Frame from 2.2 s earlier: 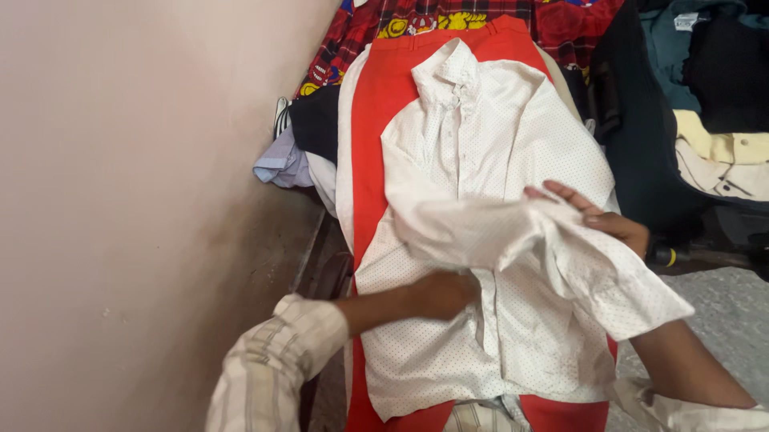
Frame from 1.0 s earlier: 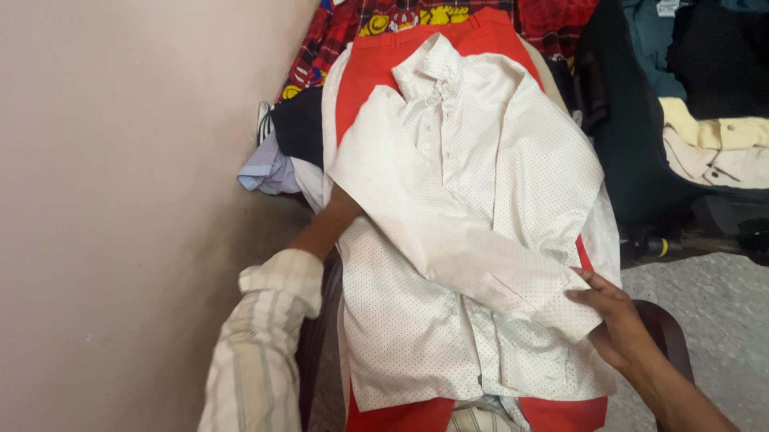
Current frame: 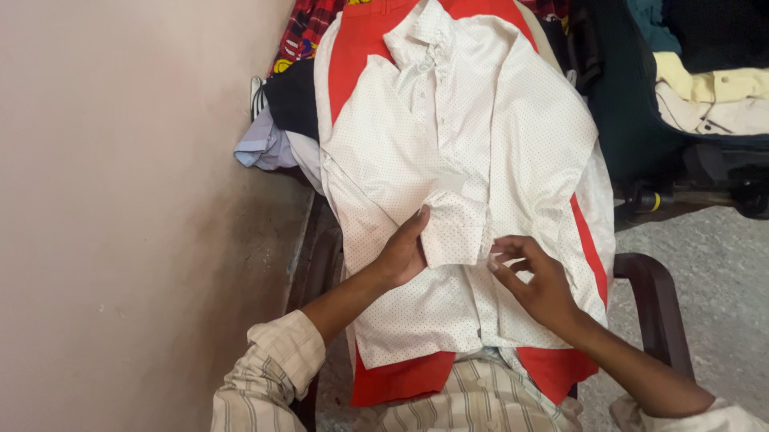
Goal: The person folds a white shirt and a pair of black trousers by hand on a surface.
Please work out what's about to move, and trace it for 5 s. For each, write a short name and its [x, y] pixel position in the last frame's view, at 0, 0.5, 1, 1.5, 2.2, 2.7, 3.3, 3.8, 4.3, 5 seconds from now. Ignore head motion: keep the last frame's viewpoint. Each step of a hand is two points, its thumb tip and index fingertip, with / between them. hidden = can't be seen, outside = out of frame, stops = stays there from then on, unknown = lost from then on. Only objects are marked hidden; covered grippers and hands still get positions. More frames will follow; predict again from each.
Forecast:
white dotted shirt: [460, 186] [461, 179] [462, 187] [465, 191] [466, 199] [461, 194] [459, 181] [462, 189] [462, 189] [453, 205]
left hand: [423, 206]/[448, 206] [486, 286]/[478, 259] [479, 281]/[470, 266] [482, 274]/[473, 268] [484, 281]/[478, 274] [445, 231]/[447, 235] [453, 245]/[455, 232] [435, 249]/[436, 254] [395, 127]/[386, 132] [347, 133]/[339, 138]
right hand: [495, 267]/[499, 246] [493, 257]/[491, 246] [487, 269]/[482, 261] [482, 274]/[485, 266] [490, 268]/[491, 275] [505, 252]/[507, 243] [486, 264]/[477, 257] [519, 255]/[509, 247] [573, 161]/[565, 132] [467, 192]/[465, 172]

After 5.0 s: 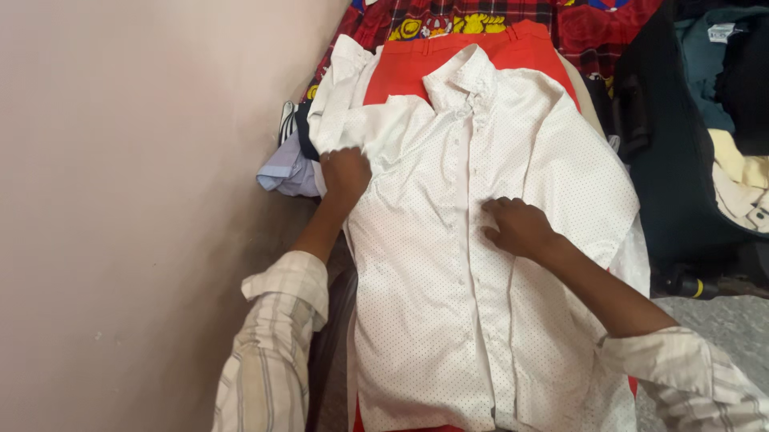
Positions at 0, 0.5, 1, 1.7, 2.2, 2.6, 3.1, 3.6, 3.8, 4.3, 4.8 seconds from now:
white dotted shirt: [471, 240] [494, 228] [482, 244] [485, 245] [489, 248] [492, 227] [482, 219] [473, 228] [475, 228] [481, 231] [473, 219]
left hand: [368, 152]/[359, 156] [384, 86]/[397, 86] [332, 133]/[337, 134] [479, 194]/[474, 155] [469, 154]/[441, 138] [421, 71]/[422, 77] [429, 73]/[429, 65] [455, 61]/[447, 42] [449, 89]/[447, 74] [495, 319]/[475, 303] [472, 337]/[468, 332]
right hand: [488, 229]/[487, 206] [511, 196]/[512, 185] [565, 253]/[578, 256] [554, 154]/[544, 144] [491, 118]/[490, 95] unknown

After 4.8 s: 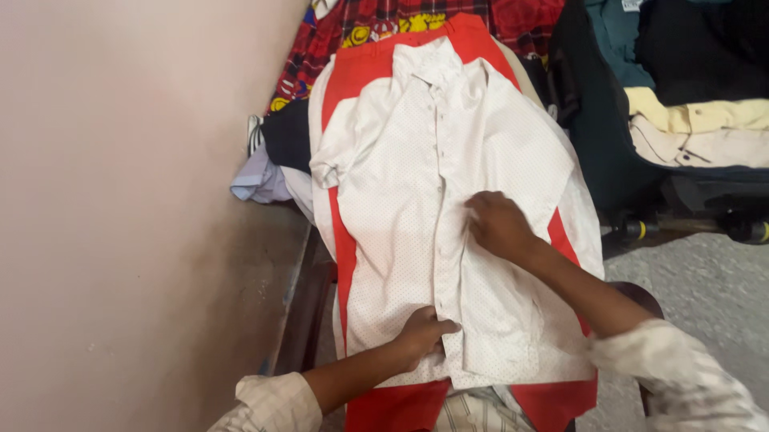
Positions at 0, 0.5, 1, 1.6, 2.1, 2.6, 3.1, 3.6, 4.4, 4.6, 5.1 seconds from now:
black trousers: [703, 50] [703, 50] [703, 50] [703, 50] [703, 50] [703, 50] [711, 60] [756, 56] [475, 237] [472, 239] [472, 176]
left hand: [456, 324]/[452, 321] [470, 332]/[468, 305] [412, 269]/[414, 258] [470, 321]/[481, 295] [480, 325]/[485, 288] [513, 323]/[516, 283] [509, 328]/[512, 290] [532, 308]/[530, 268] [433, 221]/[473, 208] [431, 216]/[472, 203] [415, 185]/[458, 170]
right hand: [473, 222]/[468, 206] [512, 356]/[496, 313] [509, 353]/[496, 314] [515, 388]/[485, 324] [516, 354]/[503, 317] [681, 63]/[690, 72] [680, 113]/[697, 93] outside [492, 230]/[501, 196] [493, 204]/[527, 170] [532, 171]/[546, 147]

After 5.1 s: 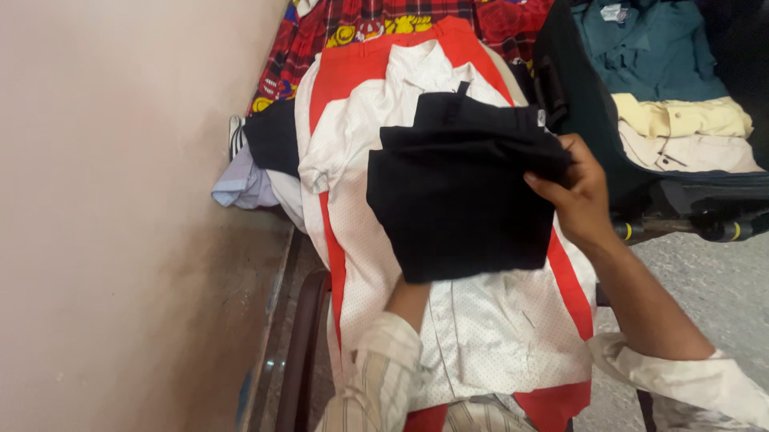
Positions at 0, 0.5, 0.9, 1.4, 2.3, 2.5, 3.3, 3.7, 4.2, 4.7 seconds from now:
black trousers: [463, 192] [470, 272] [476, 279] [467, 279] [498, 168] [495, 164] [495, 164] [494, 167] [449, 175] [447, 172]
left hand: [403, 200]/[446, 183] [386, 202]/[406, 189] [398, 198]/[417, 188] [420, 213]/[436, 218] [413, 153]/[406, 152] [435, 201]/[424, 195] [555, 268]/[535, 221] [449, 200]/[458, 202] [354, 246]/[354, 234] [379, 263]/[383, 262]
right hand: [524, 188]/[537, 165] [557, 431]/[521, 403] outside [504, 185]/[518, 182] [552, 141]/[556, 123] [543, 240]/[563, 226] [553, 235]/[546, 251] [554, 250]/[548, 255] [548, 250]/[551, 258] [551, 239]/[560, 236]

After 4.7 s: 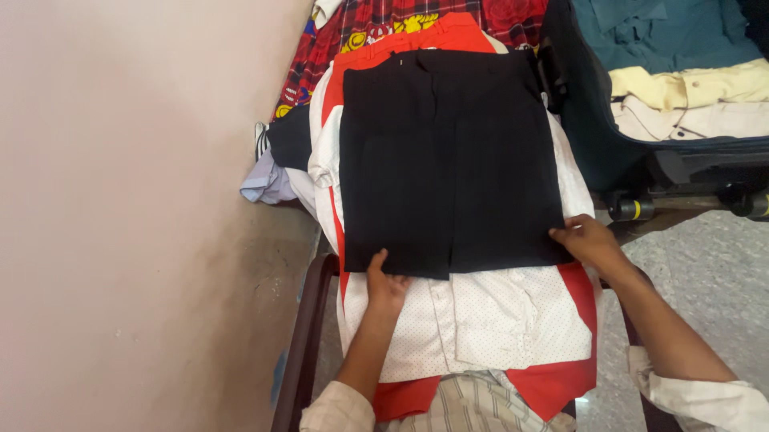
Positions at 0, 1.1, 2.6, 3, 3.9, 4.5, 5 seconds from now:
black trousers: [447, 166] [446, 168] [437, 193] [447, 242] [450, 238] stops
left hand: [385, 254]/[390, 254] [428, 285]/[427, 280] [380, 346]/[402, 335] outside [440, 320]/[431, 276] [449, 336]/[446, 290] [445, 314]/[436, 270]
right hand: [556, 229]/[568, 226] [497, 270]/[497, 262] [529, 327]/[516, 312] outside [555, 252]/[552, 228] [497, 283]/[497, 246] [492, 309]/[481, 271]

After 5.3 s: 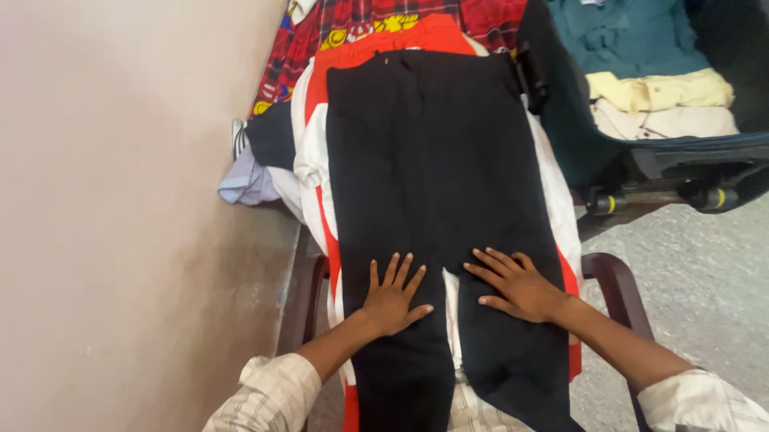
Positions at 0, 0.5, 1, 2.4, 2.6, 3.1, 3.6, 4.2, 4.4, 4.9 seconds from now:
black trousers: [442, 234] [442, 234] [442, 234] [436, 224] [437, 229] [441, 219] [443, 214] [445, 210] [455, 221] [457, 290]
left hand: [431, 308]/[422, 266] [429, 310]/[420, 268] [422, 307]/[411, 268] [430, 233]/[424, 230] [407, 233]/[405, 231] [356, 195]/[335, 191] [346, 167]/[342, 173] [353, 133]/[355, 140] [332, 197]/[344, 193] [391, 288]/[383, 261]
right hand: [481, 301]/[469, 264] [477, 300]/[470, 261] [479, 298]/[471, 264] [457, 275]/[457, 267] [479, 255]/[475, 248] [523, 166]/[534, 169] [531, 147]/[543, 150] [524, 104]/[517, 110] [593, 148]/[577, 146] [576, 264]/[572, 244]

